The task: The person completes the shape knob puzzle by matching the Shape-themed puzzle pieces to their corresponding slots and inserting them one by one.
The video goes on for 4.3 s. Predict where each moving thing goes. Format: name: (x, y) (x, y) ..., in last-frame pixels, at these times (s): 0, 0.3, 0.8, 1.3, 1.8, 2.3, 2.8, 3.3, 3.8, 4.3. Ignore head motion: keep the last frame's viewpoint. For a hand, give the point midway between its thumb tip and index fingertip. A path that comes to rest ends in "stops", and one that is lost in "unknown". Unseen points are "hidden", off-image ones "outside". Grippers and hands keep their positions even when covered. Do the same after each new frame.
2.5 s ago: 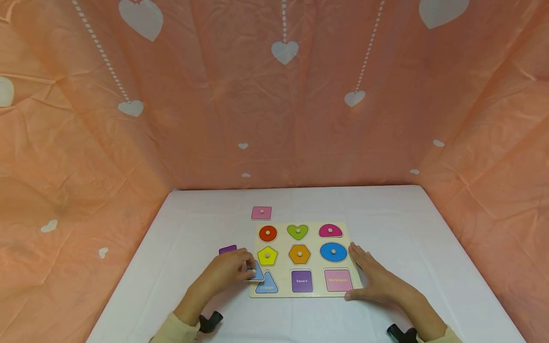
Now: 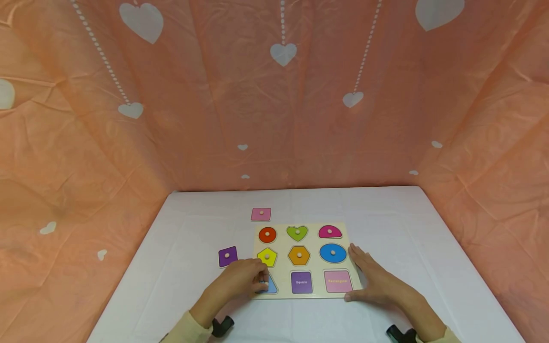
left hand: (263, 287) (262, 286) (261, 282) (247, 268) (232, 259) (223, 254) stops

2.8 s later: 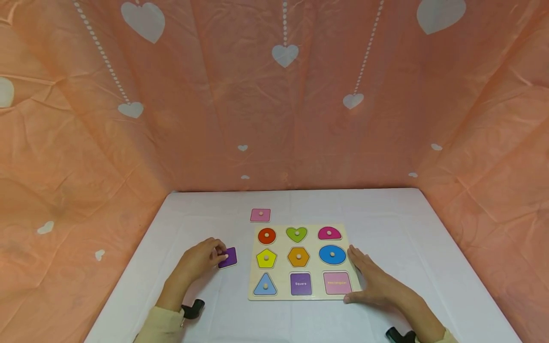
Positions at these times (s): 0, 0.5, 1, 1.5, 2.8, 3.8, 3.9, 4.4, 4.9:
purple square puzzle piece: (227, 257) (227, 257) (227, 257) (227, 256) (241, 252) (264, 260) (267, 262) (282, 271) (293, 280)
left hand: (222, 257) (222, 258) (222, 258) (222, 258) (236, 254) (260, 261) (263, 263) (278, 272) (288, 279)

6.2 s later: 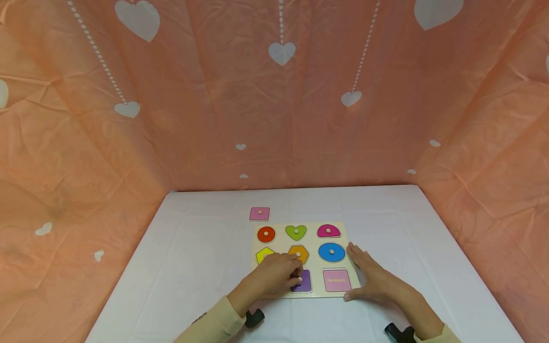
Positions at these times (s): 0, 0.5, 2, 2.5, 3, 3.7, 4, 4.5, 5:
left hand: (297, 282) (293, 271) (259, 221) (256, 215) stops

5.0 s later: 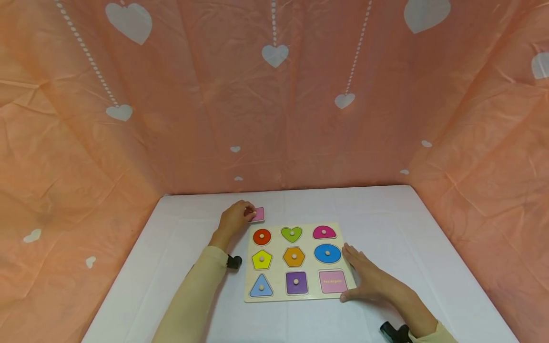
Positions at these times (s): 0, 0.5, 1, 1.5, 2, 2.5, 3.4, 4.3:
pink rectangle puzzle piece: (255, 214) (259, 215) (266, 221) (279, 227) (296, 240) (313, 255) (328, 278) (333, 279)
left hand: (252, 214) (256, 215) (263, 221) (276, 227) (294, 240) (311, 254) (326, 276) (331, 281)

